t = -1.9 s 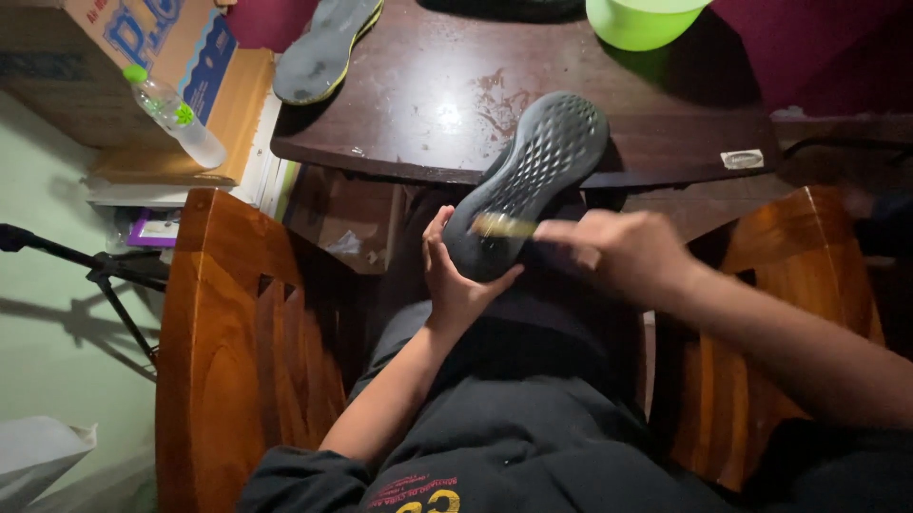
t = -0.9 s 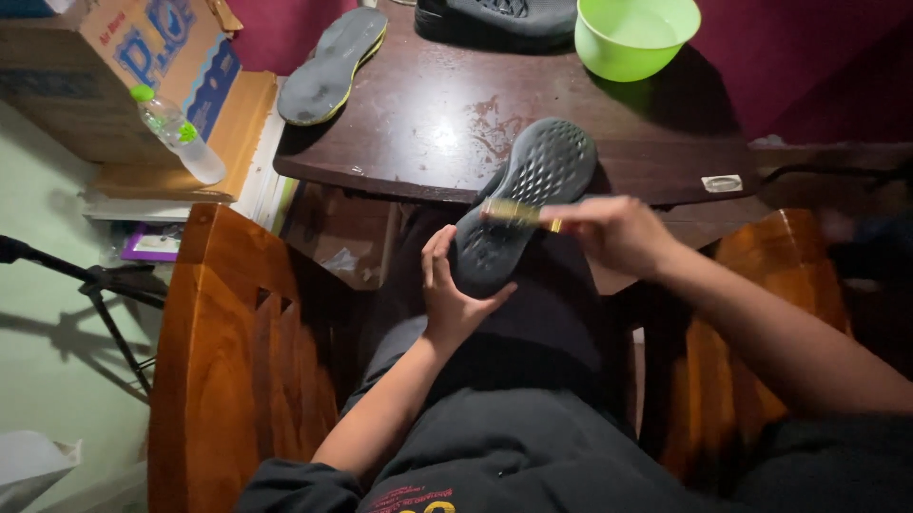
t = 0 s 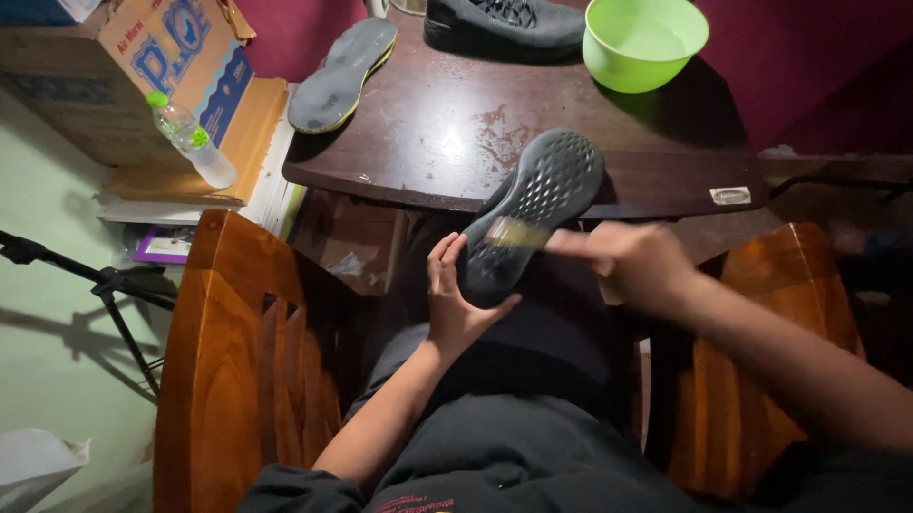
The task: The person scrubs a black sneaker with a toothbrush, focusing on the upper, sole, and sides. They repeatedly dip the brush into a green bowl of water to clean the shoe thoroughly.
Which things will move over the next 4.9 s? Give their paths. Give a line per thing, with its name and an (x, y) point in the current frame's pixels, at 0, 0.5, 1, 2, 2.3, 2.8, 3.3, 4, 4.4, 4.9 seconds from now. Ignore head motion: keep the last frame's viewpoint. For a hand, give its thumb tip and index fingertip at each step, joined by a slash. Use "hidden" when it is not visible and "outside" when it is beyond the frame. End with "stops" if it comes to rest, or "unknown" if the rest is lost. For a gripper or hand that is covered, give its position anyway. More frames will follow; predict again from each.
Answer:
black sneaker: (528, 215) (530, 215) (518, 200) (521, 169) (527, 156) (509, 153) (514, 178) (522, 207) stops
yellow toothbrush: (539, 239) (632, 156) (630, 152) (617, 211) (596, 223) (585, 212) (541, 215) (598, 154) (635, 167) (615, 178)
left hand: (521, 300)/(464, 237) (510, 290)/(465, 228) (457, 275)/(453, 178) (519, 192)/(466, 164) (576, 243)/(498, 154) (517, 228)/(471, 220) (505, 279)/(451, 190) (510, 314)/(484, 220) (487, 319)/(483, 218) (489, 320)/(478, 219)
right hand: (600, 260)/(552, 241) (670, 192)/(646, 160) (655, 188)/(642, 159) (615, 221)/(600, 198) (597, 236)/(583, 209) (606, 233)/(583, 208) (589, 242)/(562, 222) (643, 201)/(609, 165) (678, 217)/(650, 178) (657, 230)/(631, 187)

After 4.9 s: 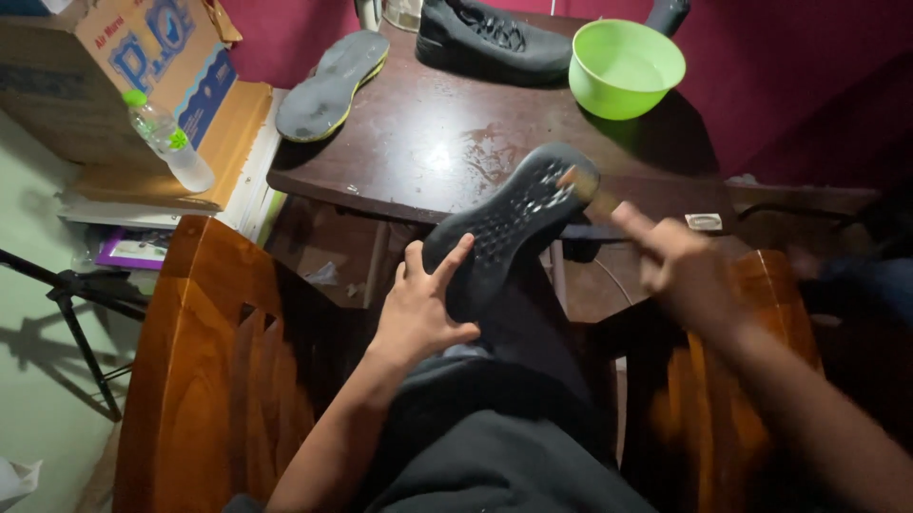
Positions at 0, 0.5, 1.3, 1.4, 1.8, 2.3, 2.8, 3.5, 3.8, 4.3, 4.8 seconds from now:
yellow toothbrush: (602, 201) (574, 209) (512, 244) (530, 227) (556, 197) (586, 181) (527, 240) (566, 194) (524, 242) (550, 226) (566, 219)
left hand: (476, 337)/(469, 235) (482, 337)/(476, 237) (491, 336)/(480, 244) (492, 339)/(481, 244) (496, 336)/(440, 236) (503, 335)/(437, 232) (513, 326)/(443, 225) (505, 312)/(432, 228) (506, 312)/(433, 227) stops
right hand: (640, 252)/(616, 210) (614, 239)/(586, 211) (562, 267)/(531, 245) (580, 250)/(549, 219) (600, 232)/(574, 208) (631, 226)/(600, 188) (591, 262)/(562, 224) (612, 237)/(582, 198) (570, 266)/(545, 244) (602, 259)/(568, 224) (609, 239)/(586, 217)

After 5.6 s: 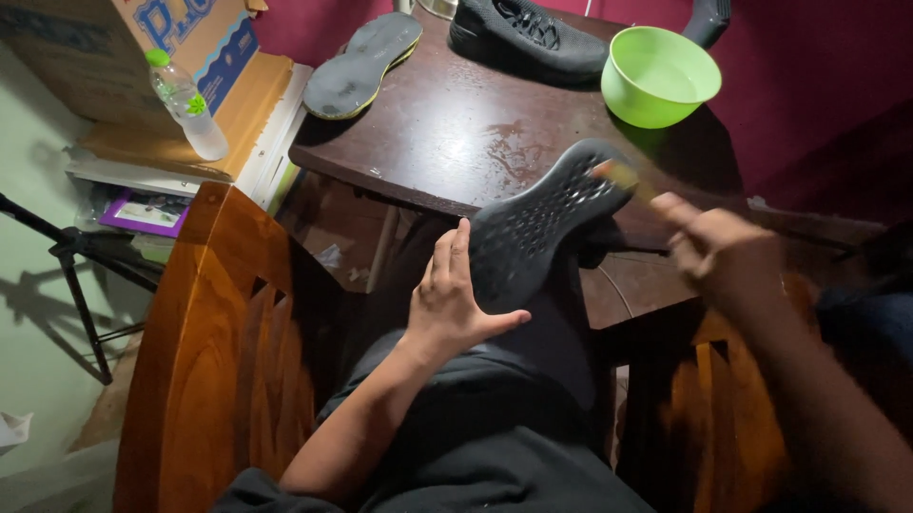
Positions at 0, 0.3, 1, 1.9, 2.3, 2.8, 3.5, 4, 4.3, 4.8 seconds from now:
yellow toothbrush: (639, 190) (574, 245) (621, 173) (562, 228) (571, 230) (531, 281) (587, 224) (585, 205) (585, 216) (603, 204)
right hand: (684, 237)/(659, 200) (620, 273)/(591, 245) (662, 222)/(639, 180) (604, 253)/(581, 226) (605, 253)/(588, 232) (574, 305)/(554, 282) (625, 252)/(606, 231) (635, 240)/(603, 212) (620, 248)/(604, 223) (638, 257)/(622, 210)

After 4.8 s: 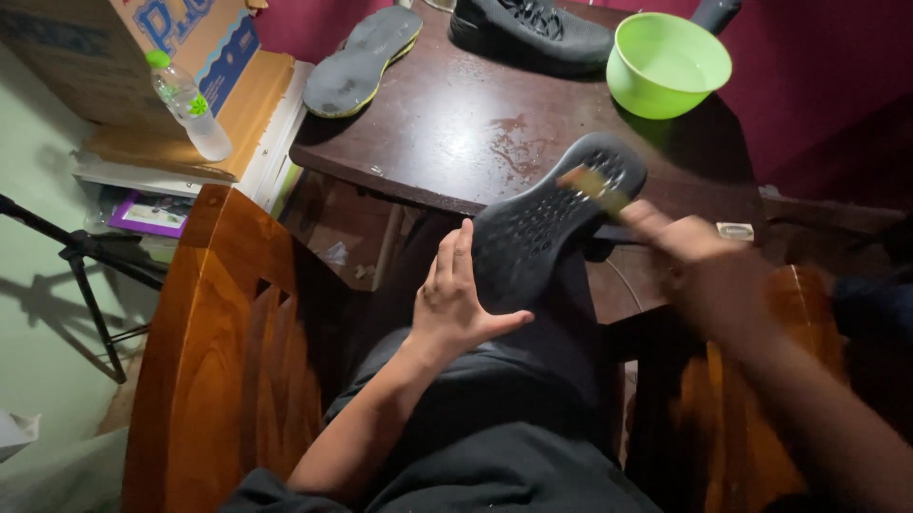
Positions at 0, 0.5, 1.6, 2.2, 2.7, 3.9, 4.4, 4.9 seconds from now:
yellow toothbrush: (611, 200) (600, 219) (571, 243) (552, 256) (555, 248) (612, 181) (559, 230) (604, 189)
right hand: (648, 254)/(631, 205) (653, 265)/(621, 218) (623, 267)/(592, 249) (600, 283)/(574, 258) (604, 276)/(572, 249) (654, 227)/(627, 186) (610, 250)/(572, 230) (662, 236)/(613, 188)

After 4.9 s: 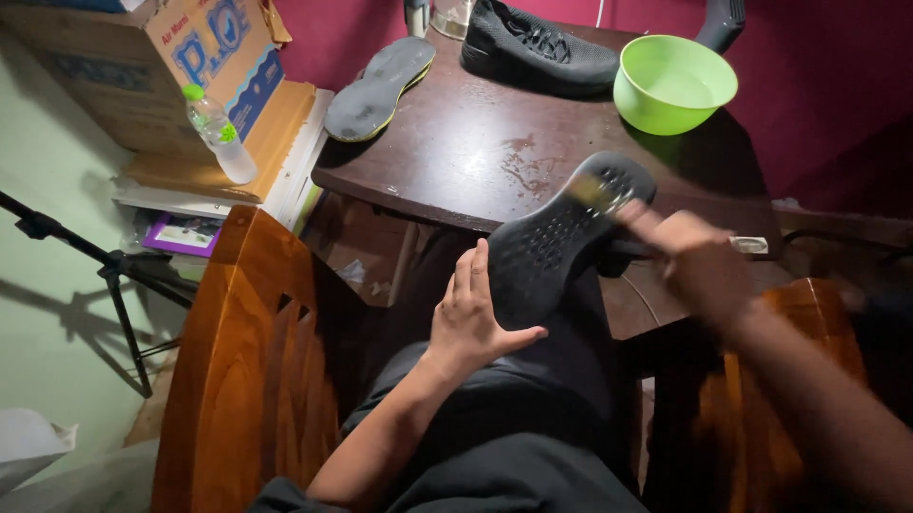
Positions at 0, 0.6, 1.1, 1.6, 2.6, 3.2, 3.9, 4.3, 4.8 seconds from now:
black sneaker: (565, 235) (562, 234) (559, 233) (562, 233) (549, 226) (547, 227) (547, 226) (557, 213) (568, 196)
yellow toothbrush: (613, 207) (664, 182) (652, 184) (634, 196) (559, 266) (606, 216) (618, 216) (619, 210) (598, 225)
left hand: (545, 334)/(480, 240) (544, 334)/(479, 239) (540, 333)/(477, 238) (542, 335)/(479, 239) (533, 316)/(465, 242) (532, 312)/(465, 243) (527, 304)/(464, 243) (536, 281)/(475, 237) (578, 274)/(527, 259)
right hand: (673, 251)/(622, 205) (709, 227)/(679, 187) (690, 230)/(666, 189) (672, 230)/(646, 201) (612, 292)/(573, 267) (654, 251)/(616, 219) (675, 259)/(633, 215) (656, 250)/(632, 216) (582, 287)/(598, 223)

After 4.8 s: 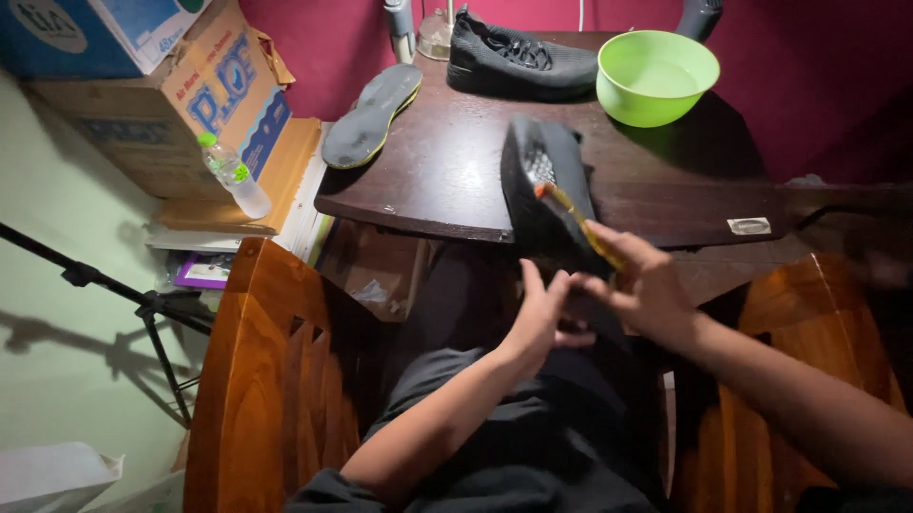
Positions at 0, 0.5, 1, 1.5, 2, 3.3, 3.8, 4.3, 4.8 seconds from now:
black sneaker: (552, 200) (572, 208) (579, 247) (524, 187) (531, 202) (546, 225) (521, 192) (523, 188) (534, 174)
yellow toothbrush: (582, 224) (647, 210) (613, 209) (641, 173) (585, 165) (597, 218) (625, 130) (560, 158) (597, 177)
left hand: (569, 273)/(523, 264) (533, 229)/(532, 165) (559, 292)/(523, 266) (520, 235)/(502, 197) (536, 240)/(529, 198) (530, 261)/(524, 226) (483, 189)/(433, 151) (487, 212)/(429, 170) (495, 205)/(441, 146)
right hand: (573, 286)/(582, 222) (671, 254)/(644, 216) (678, 258)/(638, 213) (677, 217)/(659, 186) (615, 186)/(609, 169) (621, 253)/(609, 224) (626, 164)/(631, 144) (573, 205)/(568, 163) (609, 219)/(609, 184)

